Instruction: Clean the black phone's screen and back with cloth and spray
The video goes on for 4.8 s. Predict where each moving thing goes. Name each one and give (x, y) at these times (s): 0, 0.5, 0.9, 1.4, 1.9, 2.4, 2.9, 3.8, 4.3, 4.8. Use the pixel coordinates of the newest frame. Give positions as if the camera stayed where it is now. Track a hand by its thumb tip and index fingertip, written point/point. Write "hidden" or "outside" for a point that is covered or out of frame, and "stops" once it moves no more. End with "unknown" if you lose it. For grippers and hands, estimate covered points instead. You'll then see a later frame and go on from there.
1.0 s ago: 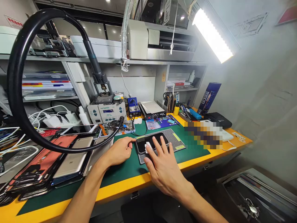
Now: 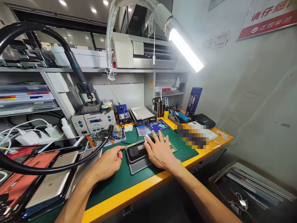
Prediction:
small white cleaning cloth: (146, 138) (156, 141) (152, 149) (130, 158) (127, 147) (151, 139) (145, 147) (146, 152) (157, 144) (154, 139)
right hand: (146, 146)/(146, 138) (155, 149)/(155, 141) (151, 161)/(150, 149) (128, 173)/(127, 157) (125, 157)/(125, 145) (152, 146)/(150, 138) (143, 156)/(143, 146) (149, 161)/(145, 150) (160, 152)/(156, 144) (165, 145)/(154, 139)

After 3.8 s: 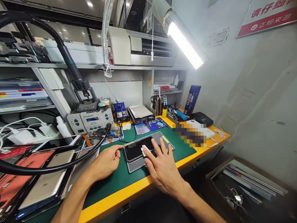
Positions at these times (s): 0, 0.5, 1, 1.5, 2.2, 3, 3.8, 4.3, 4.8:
small white cleaning cloth: (144, 150) (155, 142) (153, 137) (149, 136) (122, 145) (127, 157) (153, 146) (156, 145) (155, 145)
left hand: (116, 156)/(123, 150) (116, 157)/(124, 150) (115, 157)/(123, 152) (116, 157)/(123, 151) (116, 157)/(124, 152) (117, 156)/(124, 148) (132, 159)/(128, 142) (131, 159)/(126, 143) (129, 159)/(126, 142)
right hand: (147, 160)/(143, 149) (158, 151)/(154, 142) (163, 143)/(152, 137) (151, 137)/(147, 135) (125, 148)/(122, 145) (126, 174)/(125, 157) (157, 155)/(152, 145) (159, 154)/(154, 144) (158, 153)/(154, 144)

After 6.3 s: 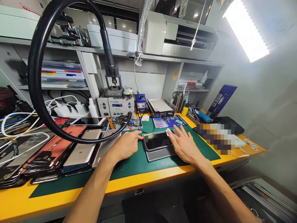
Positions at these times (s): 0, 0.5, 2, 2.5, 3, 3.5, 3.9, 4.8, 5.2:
small white cleaning cloth: (168, 132) (144, 135) (175, 141) (171, 134) (165, 132) (144, 134) (147, 141) (168, 143) (177, 140)
right hand: (170, 137)/(167, 131) (148, 143)/(143, 135) (178, 149)/(173, 140) (173, 140)/(169, 134) (167, 137)/(163, 131) (145, 144)/(142, 135) (146, 153)/(145, 140) (170, 153)/(166, 142) (179, 149)/(175, 140)

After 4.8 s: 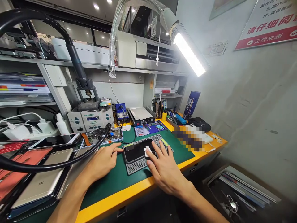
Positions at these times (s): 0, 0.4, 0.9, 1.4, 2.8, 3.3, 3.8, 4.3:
small white cleaning cloth: (147, 151) (156, 146) (151, 138) (127, 144) (154, 148) (152, 141) (136, 142) (125, 148)
right hand: (148, 161)/(145, 150) (158, 154)/(154, 146) (152, 144)/(150, 137) (127, 154)/(126, 144) (155, 159)/(152, 148) (152, 148)/(151, 141) (134, 151)/(134, 142) (121, 161)/(122, 148)

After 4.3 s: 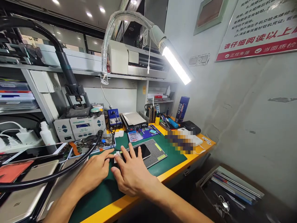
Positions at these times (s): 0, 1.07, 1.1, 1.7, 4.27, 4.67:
small white cleaning cloth: (117, 155) (149, 151) (149, 151) (154, 148) (163, 150) (159, 145)
right hand: (112, 170)/(114, 155) (150, 160)/(147, 151) (150, 159)/(147, 151) (154, 148)/(151, 149) (166, 146)/(164, 146) (156, 135)/(154, 134)

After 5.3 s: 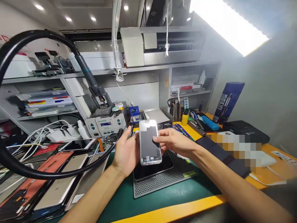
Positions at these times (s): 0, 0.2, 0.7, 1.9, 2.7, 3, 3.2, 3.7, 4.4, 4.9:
phone screen assembly with flex cable: (150, 142) (145, 149) (138, 145) stops
left hand: (135, 128)/(149, 133) (138, 128)/(153, 132) (125, 124)/(147, 130) (132, 129)/(145, 126) (132, 129)/(148, 128) stops
right hand: (154, 139)/(155, 143) (149, 146)/(151, 152) (147, 154)/(153, 159) (152, 144)/(148, 139) (152, 146)/(149, 145) (152, 149)/(150, 148) (151, 149)/(151, 149) (151, 150)/(150, 149) stops

